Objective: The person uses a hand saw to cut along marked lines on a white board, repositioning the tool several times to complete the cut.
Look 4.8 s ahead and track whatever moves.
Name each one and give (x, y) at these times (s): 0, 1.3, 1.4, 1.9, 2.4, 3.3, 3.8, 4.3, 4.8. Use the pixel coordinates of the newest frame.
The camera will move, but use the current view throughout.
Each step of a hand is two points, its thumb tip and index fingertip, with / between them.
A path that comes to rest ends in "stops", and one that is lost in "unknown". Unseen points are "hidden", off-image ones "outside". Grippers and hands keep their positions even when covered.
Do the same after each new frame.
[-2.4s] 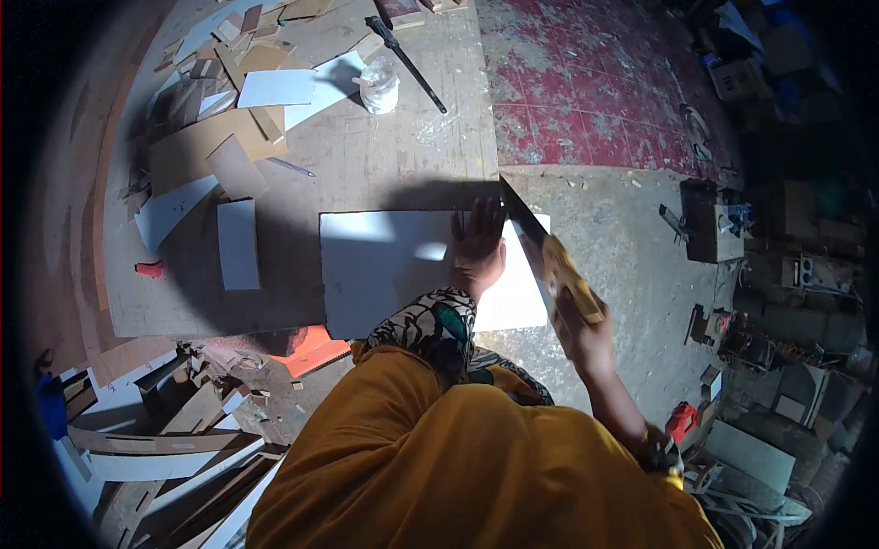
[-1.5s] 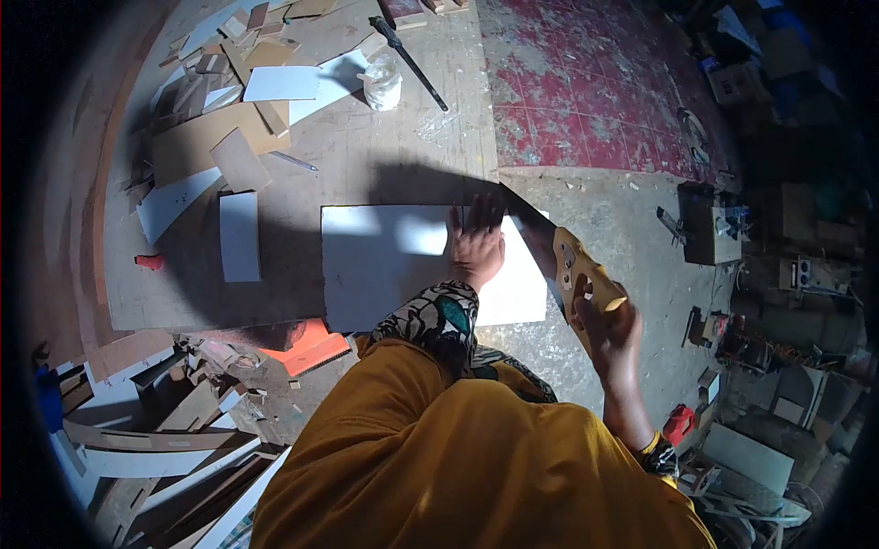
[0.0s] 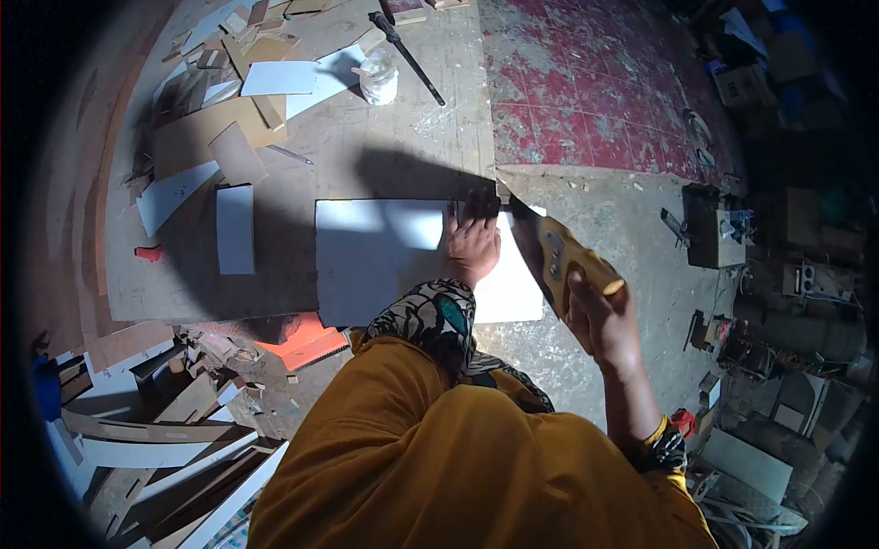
hand saw with yellow handle: (552, 242) (531, 212) (529, 216) (548, 264) (543, 263) (547, 262) (548, 259) (545, 253) (555, 257)
right hand: (573, 271)/(571, 269) (530, 237)/(532, 233) (527, 247)/(529, 246) (547, 326)/(557, 326) (541, 332)/(551, 330) (550, 320)/(558, 320) (553, 309)/(557, 307) (541, 309)/(548, 306) (560, 311)/(566, 310)

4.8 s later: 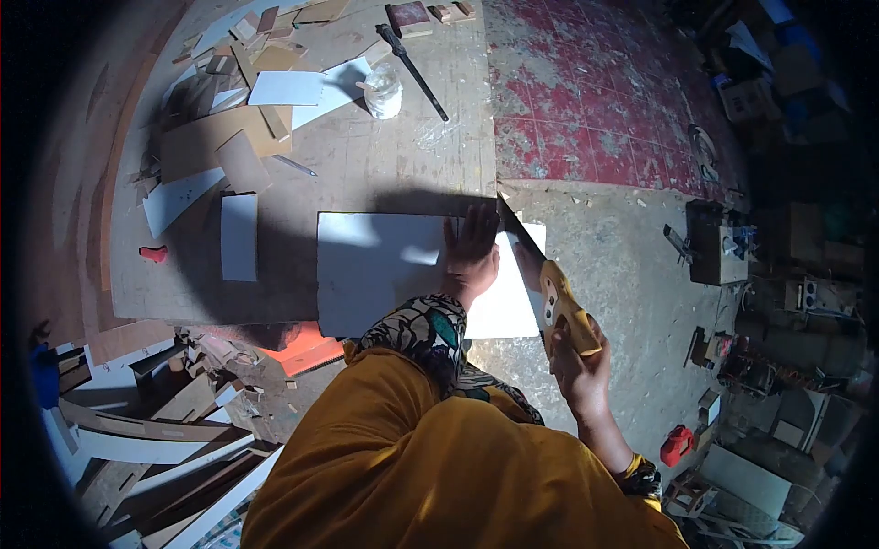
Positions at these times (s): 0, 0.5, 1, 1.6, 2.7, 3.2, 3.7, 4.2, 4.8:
hand saw with yellow handle: (549, 277) (546, 279) (539, 264) (537, 264) (525, 229) (527, 242) (543, 258) (538, 249) (531, 253)
right hand: (553, 330)/(559, 329) (548, 333)/(554, 329) (542, 304)/(544, 293) (537, 306)/(540, 299) (523, 253)/(527, 248) (526, 287)/(532, 284) (552, 293)/(552, 288) (539, 276)/(541, 271) (541, 292)/(541, 284)

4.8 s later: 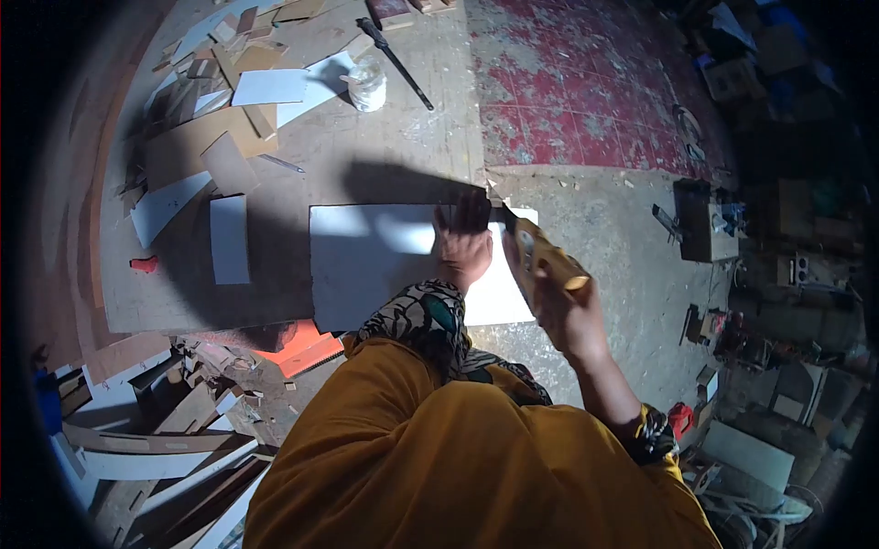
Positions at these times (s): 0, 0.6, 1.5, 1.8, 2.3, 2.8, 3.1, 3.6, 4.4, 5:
hand saw with yellow handle: (526, 235) (533, 252) (539, 230) (513, 198) (520, 207) (534, 228) (523, 210) (533, 235) (544, 236) (528, 232)
right hand: (538, 273)/(537, 265) (540, 298)/(546, 297) (546, 269)/(548, 266) (513, 225)/(517, 223) (528, 239)/(528, 235) (541, 260)/(542, 254) (531, 242)/(529, 238) (540, 274)/(542, 269) (555, 267)/(554, 264) (536, 272)/(541, 265)

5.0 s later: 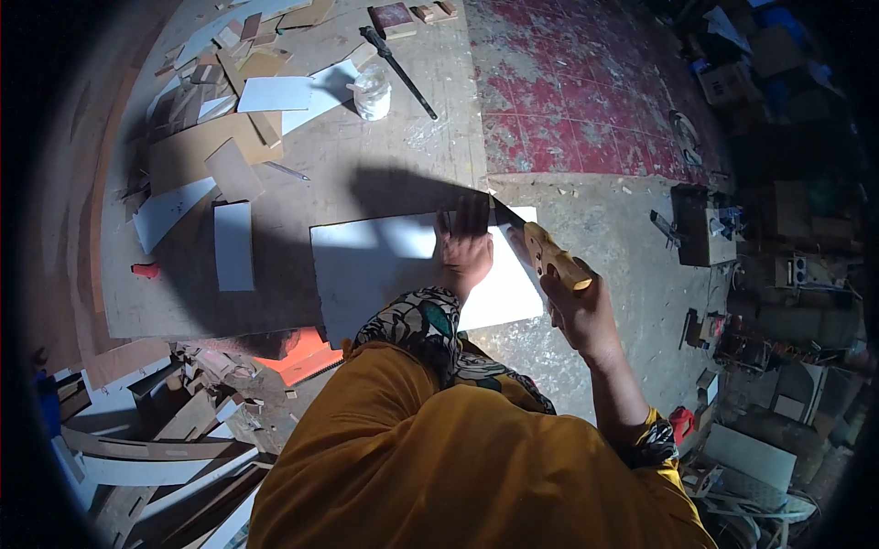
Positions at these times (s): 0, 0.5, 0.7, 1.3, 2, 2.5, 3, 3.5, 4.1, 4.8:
hand saw with yellow handle: (533, 239) (532, 248) (536, 265) (533, 240) (537, 244) (515, 215) (524, 229) (542, 256) (513, 216) (511, 220)
right hand: (542, 278)/(546, 271) (540, 294)/(545, 288) (537, 322)/(547, 322) (544, 269)/(543, 265) (545, 281)/(547, 277) (515, 236)/(516, 233) (537, 250)/(537, 250) (549, 294)/(551, 289) (514, 229)/(514, 234) (510, 242)/(513, 244)

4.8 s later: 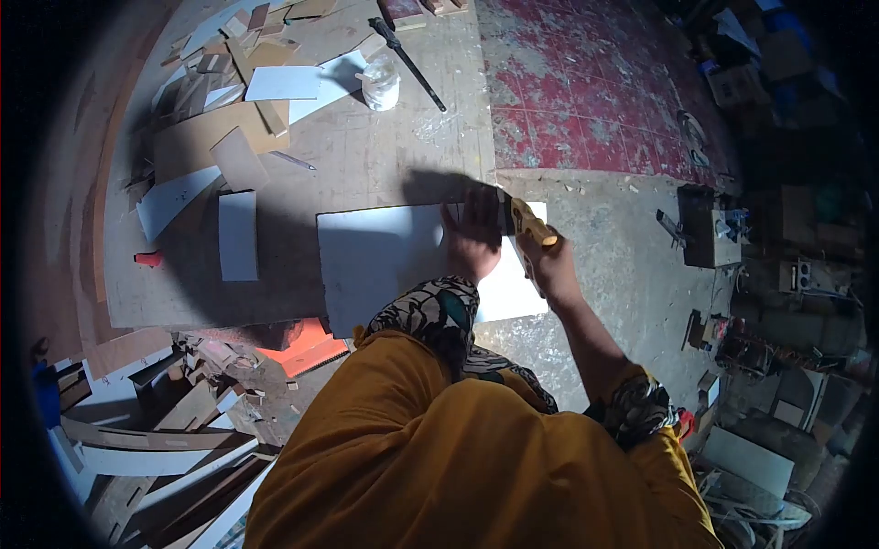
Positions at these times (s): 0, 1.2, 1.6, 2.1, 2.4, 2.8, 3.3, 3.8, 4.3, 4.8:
hand saw with yellow handle: (521, 214) (520, 209) (549, 233) (525, 220) (548, 249) (524, 226) (545, 238) (547, 261) stops
right hand: (519, 236)/(522, 239) (528, 214)/(525, 219) (565, 255)/(560, 259) (528, 239)/(528, 242) (558, 284)/(556, 282) (527, 247)/(526, 251) (557, 255)/(554, 257) (553, 300)/(554, 295) (544, 302)/(545, 296) (544, 309)/(545, 302)

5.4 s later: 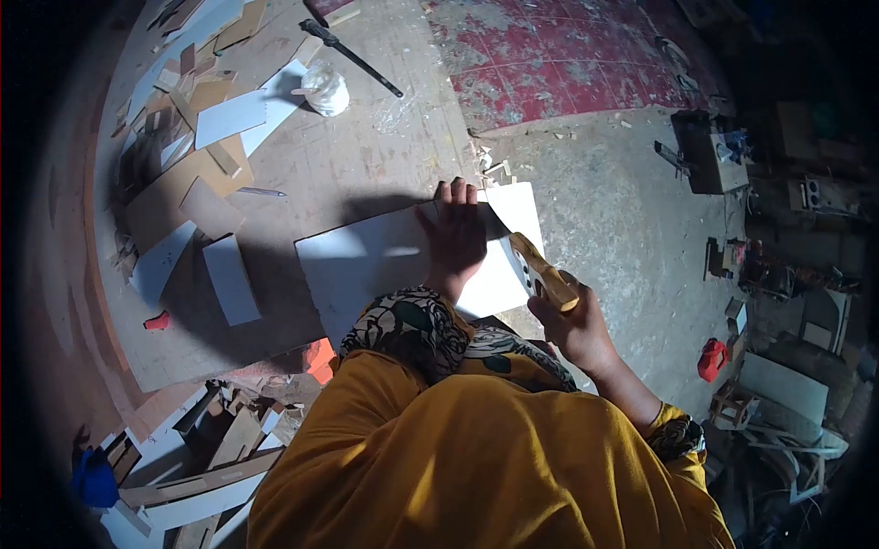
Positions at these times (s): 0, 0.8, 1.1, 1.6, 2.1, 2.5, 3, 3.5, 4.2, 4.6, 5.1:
hand saw with yellow handle: (519, 246) (511, 234) (528, 259) (513, 243) (527, 254) (515, 254) (522, 245) (526, 261) (541, 280) (515, 244) (532, 273)
right hand: (528, 303)/(534, 294) (518, 270)/(520, 265) (539, 307)/(539, 292) (517, 287)/(523, 277) (539, 292)/(540, 281) (523, 301)/(529, 289) (533, 281)/(535, 279) (535, 299)/(539, 289) (556, 321)/(555, 311) (524, 273)/(524, 267) (542, 317)/(544, 307)

